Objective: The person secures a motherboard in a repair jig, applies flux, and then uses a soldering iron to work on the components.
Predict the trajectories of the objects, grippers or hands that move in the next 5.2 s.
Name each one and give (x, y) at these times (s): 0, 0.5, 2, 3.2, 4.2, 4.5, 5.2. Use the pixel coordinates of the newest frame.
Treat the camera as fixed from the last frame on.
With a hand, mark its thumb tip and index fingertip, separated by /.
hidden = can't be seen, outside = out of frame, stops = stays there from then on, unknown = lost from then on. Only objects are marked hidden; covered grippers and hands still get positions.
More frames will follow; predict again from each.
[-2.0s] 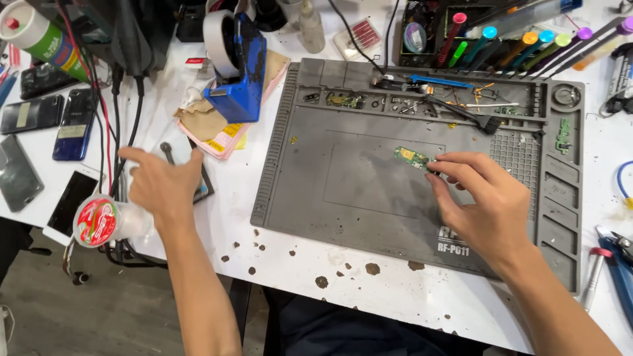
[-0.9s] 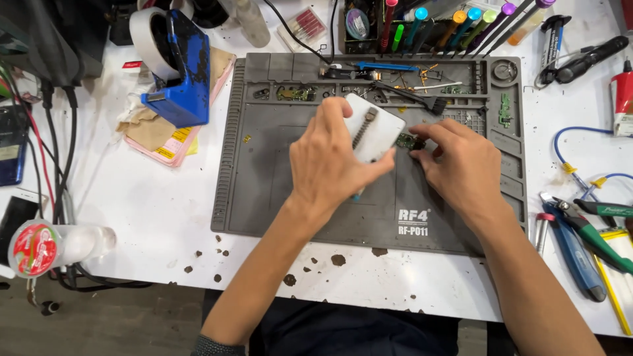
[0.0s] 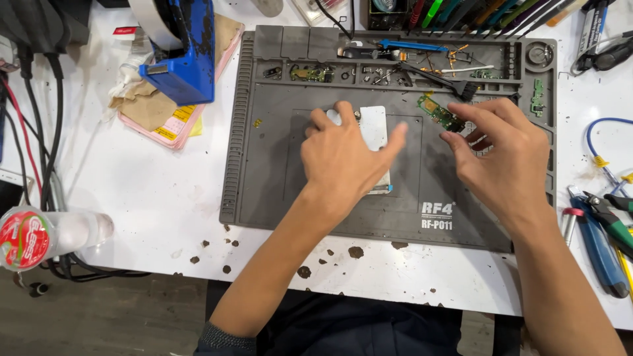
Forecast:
small green circuit board: (440, 113) (423, 191) (371, 245) (366, 246) (367, 247) (368, 241) (391, 250)
metal repair jig with spring clamp: (362, 150) (361, 150) (386, 183) (372, 184) stops
left hand: (401, 125)/(342, 118) (389, 155)/(343, 120) (407, 193)/(369, 147) (344, 252)/(379, 143) (349, 228)/(359, 157) (355, 229)/(350, 163) (352, 230)/(352, 165)
right hand: (448, 129)/(451, 106) (446, 207)/(448, 192) (354, 258)/(379, 264) (377, 281)/(381, 270) (367, 263)/(378, 253) (361, 260)/(369, 256) (410, 271)/(412, 268)

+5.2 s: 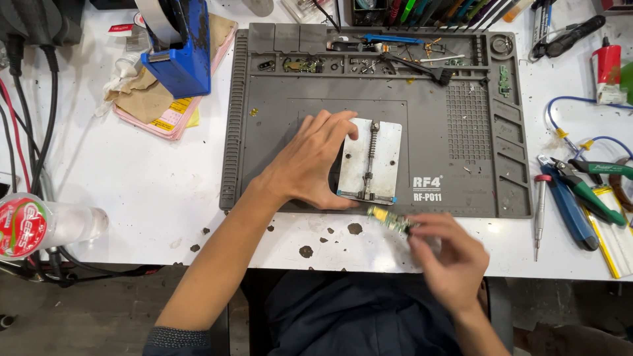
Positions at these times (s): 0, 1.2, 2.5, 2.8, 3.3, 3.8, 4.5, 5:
small green circuit board: (391, 220) (372, 171) (377, 165) (377, 181) (374, 180) (371, 179) (366, 186) (366, 188)
left hand: (351, 207)/(349, 142) (362, 174)/(364, 161) (265, 218)/(259, 158) (402, 276)/(388, 233) (399, 206)/(419, 179) (354, 173)/(362, 166) (357, 191)/(364, 178) (358, 190)/(361, 180)
right hand: (410, 237)/(411, 233) (388, 173)/(381, 164) (387, 179)/(389, 158) (395, 164)/(391, 181) (399, 168)/(394, 182) (384, 186)/(382, 171) (383, 192)/(388, 184) (382, 192)/(386, 189)

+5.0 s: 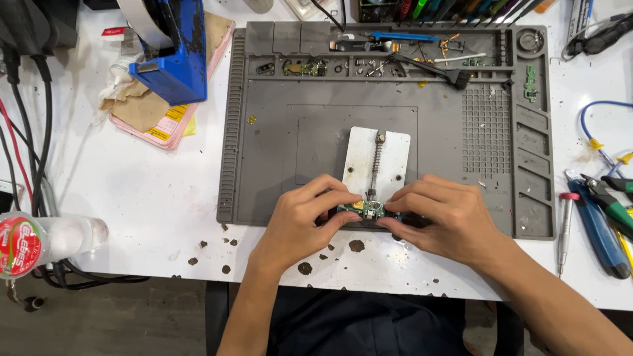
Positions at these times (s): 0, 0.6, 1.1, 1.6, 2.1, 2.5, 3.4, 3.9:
left hand: (356, 212)/(359, 202) (356, 179)/(378, 192) (358, 244)/(374, 194) (359, 222)/(372, 197) (361, 226)/(371, 200) (362, 219)/(371, 202) (367, 222)/(371, 193) (373, 223)/(372, 197)
right hand: (383, 215)/(387, 212) (382, 215)/(389, 214) (382, 215)/(386, 214) (380, 215)/(383, 212) (383, 212)/(382, 205) (384, 215)/(381, 204) (414, 165)/(401, 150) (387, 149)/(376, 127)

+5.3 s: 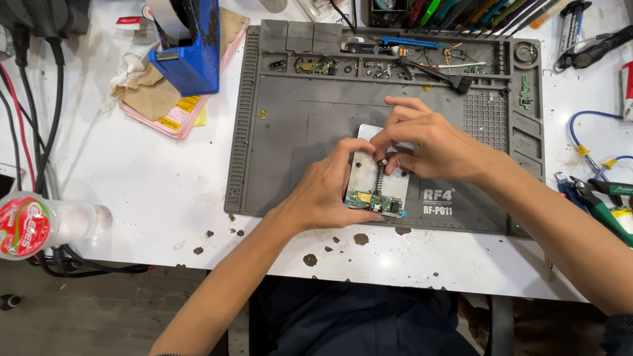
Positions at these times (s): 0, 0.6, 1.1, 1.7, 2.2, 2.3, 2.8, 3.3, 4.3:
left hand: (380, 216)/(373, 146) (379, 219)/(394, 158) (373, 219)/(389, 161) (374, 217)/(386, 168) (378, 217)/(378, 169) (378, 216)/(395, 151) (380, 218)/(385, 144) (381, 219)/(390, 137) (368, 228)/(379, 131)
right hand: (379, 171)/(372, 157) (394, 154)/(394, 147) (405, 159)/(394, 132) (388, 163)/(390, 164) (374, 166)/(391, 156) (374, 163)/(390, 159) (367, 162)/(381, 156) (365, 160)/(381, 149) (389, 169)/(400, 156)

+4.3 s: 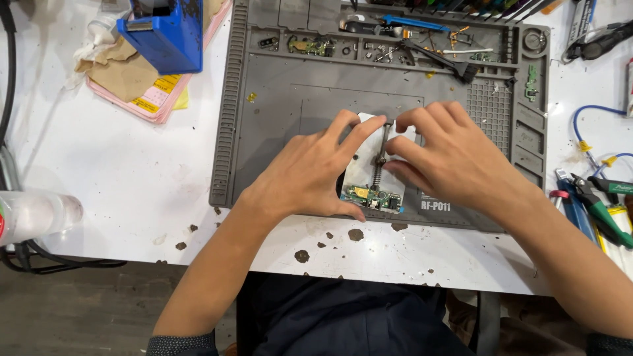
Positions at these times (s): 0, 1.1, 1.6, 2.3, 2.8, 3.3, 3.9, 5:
small green circuit board: (374, 198) (374, 198) (374, 198) (374, 198) (378, 200) (340, 166) (354, 160) (357, 160)
metal repair jig with spring clamp: (379, 164) (375, 164) (381, 162) (382, 162) (382, 163) (376, 151) (393, 162) (391, 160)
left hand: (363, 224)/(379, 121) (361, 225)/(379, 119) (346, 218)/(366, 152) (352, 218)/(369, 149) (413, 203)/(349, 158) (353, 206)/(350, 115) (362, 197)/(382, 118) (369, 194)/(375, 139)
right hand: (387, 163)/(400, 149) (376, 154)/(399, 159) (403, 151)/(413, 147) (408, 147)/(411, 141) (414, 171)/(389, 108) (398, 183)/(393, 105) (409, 196)/(405, 110) (404, 198)/(392, 130)

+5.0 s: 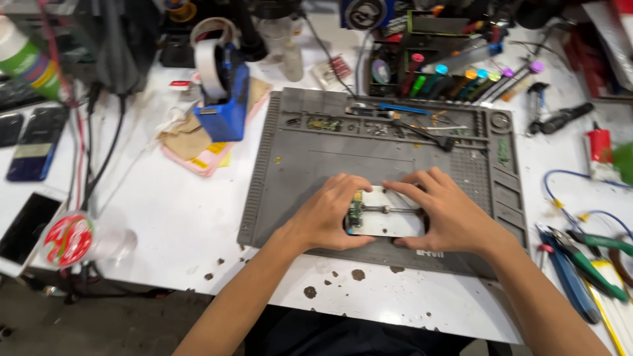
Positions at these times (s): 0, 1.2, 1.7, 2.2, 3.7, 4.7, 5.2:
small flux bottle with needle tip: hidden hidden hidden hidden (441, 188) (442, 196) (394, 203)
left hand: (367, 239)/(370, 192) (365, 206)/(362, 168) (357, 209)/(355, 179) (355, 208)/(354, 178) (353, 206)/(357, 175) (349, 186)/(344, 166) (343, 179)/(341, 165)
right hand: (398, 245)/(385, 187) outside outside (579, 237)/(593, 216) (442, 193)/(433, 179) (447, 205)/(435, 191) (394, 210)/(394, 193)

